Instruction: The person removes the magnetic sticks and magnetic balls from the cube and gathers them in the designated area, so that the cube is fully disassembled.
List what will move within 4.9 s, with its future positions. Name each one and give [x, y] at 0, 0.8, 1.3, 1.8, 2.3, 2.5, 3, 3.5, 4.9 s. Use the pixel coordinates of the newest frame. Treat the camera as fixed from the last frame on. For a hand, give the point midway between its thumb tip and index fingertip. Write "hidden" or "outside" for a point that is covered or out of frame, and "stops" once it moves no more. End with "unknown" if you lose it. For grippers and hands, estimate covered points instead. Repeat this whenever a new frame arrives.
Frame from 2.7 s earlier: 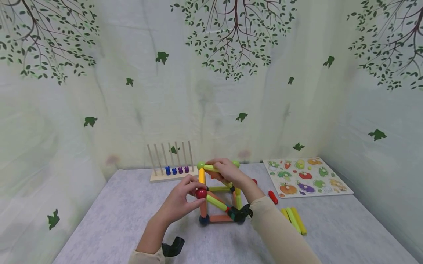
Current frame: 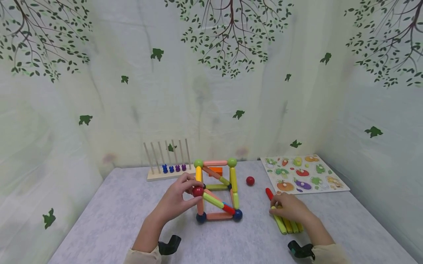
short red magnetic stick: [229, 210] [229, 210] [226, 209] [227, 208] [227, 208] [229, 208] [230, 207] [239, 206] [261, 194]
right hand: [264, 210] [254, 203] [219, 208] [217, 210] [217, 208] [217, 209] [221, 208] [231, 206] [250, 196]

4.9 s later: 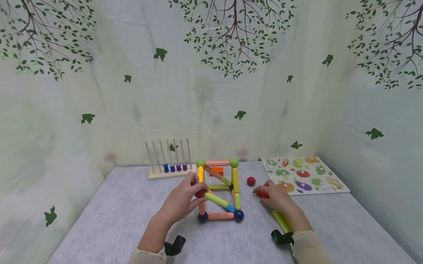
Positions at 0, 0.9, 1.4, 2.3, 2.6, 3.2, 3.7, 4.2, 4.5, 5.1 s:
long lime-green magnetic stick: [216, 199] [216, 199] [215, 200] [254, 201] [272, 216] [276, 224] stops
right hand: [251, 196] [233, 186] [206, 199] [242, 193] [257, 205] [265, 209] [256, 199] [236, 200] [230, 200] [228, 198]

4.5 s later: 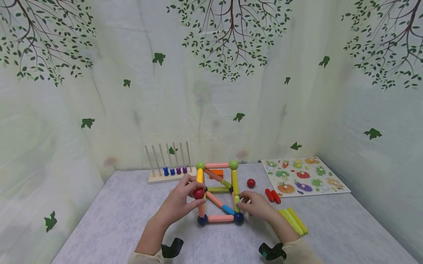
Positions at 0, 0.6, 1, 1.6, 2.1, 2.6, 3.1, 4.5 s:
short lime-green magnetic stick: [237, 203] [237, 204] [237, 204] [240, 204] [244, 206] [253, 197] [263, 195] hidden
right hand: [230, 202] [227, 200] [228, 201] [230, 203] [236, 205] [243, 194] [251, 192] [230, 174]

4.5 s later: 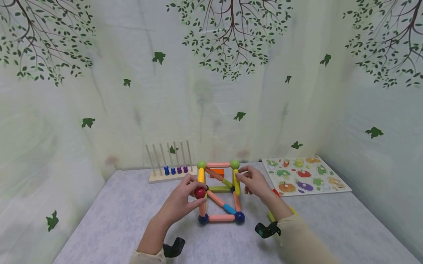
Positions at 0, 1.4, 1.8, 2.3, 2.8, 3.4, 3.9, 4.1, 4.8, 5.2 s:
long yellow magnetic stick: [237, 182] [245, 182] [250, 194] [263, 220] [273, 225] [273, 229] hidden hidden hidden hidden
magnetic stick-and-ball cube: [220, 193] [220, 193] [220, 193] [220, 193] [220, 193] [220, 193] [219, 194] [218, 194] [210, 198] [208, 198]
red magnetic ball: [200, 193] [200, 193] [200, 193] [200, 193] [200, 193] [200, 193] [200, 193] [200, 193] [210, 205] [214, 205]
long pink magnetic stick: [202, 209] [202, 209] [202, 209] [202, 209] [202, 209] [202, 209] [202, 209] [202, 209] [212, 219] [215, 218]
left hand: [200, 195] [200, 196] [200, 196] [200, 196] [200, 196] [197, 195] [183, 190] [183, 193] [187, 202] [187, 206]
right hand: [231, 173] [232, 169] [237, 182] [249, 208] [256, 214] [232, 211] [225, 216] [226, 215] [228, 205] [226, 205]

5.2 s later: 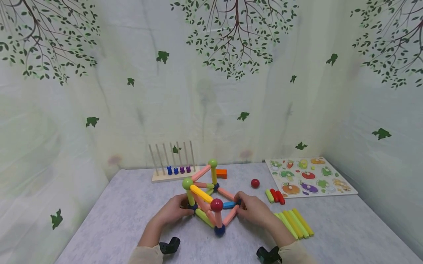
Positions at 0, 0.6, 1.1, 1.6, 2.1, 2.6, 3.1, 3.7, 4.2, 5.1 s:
red magnetic ball: [217, 205] [233, 196] [237, 191] [237, 191] [235, 197] [235, 195] [234, 194] [234, 192] [242, 183] [264, 177]
long pink magnetic stick: [218, 219] [234, 209] stops
left hand: [190, 206] [190, 218] [179, 201] [210, 194] [212, 200] [211, 202] [210, 201] [210, 201] [211, 201] [201, 202]
right hand: [229, 206] [225, 212] [231, 201] [227, 193] [221, 199] [221, 195] [222, 191] [225, 188] [231, 181] [255, 179]

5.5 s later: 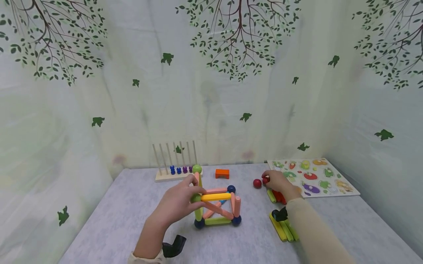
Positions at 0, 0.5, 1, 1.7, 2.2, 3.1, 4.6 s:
long pink magnetic stick: [237, 207] [237, 207] [238, 207] [241, 205] [245, 202] [266, 221] [271, 226]
right hand: [257, 182] [254, 172] [228, 206] [229, 210] [234, 207] [252, 214] [221, 192]

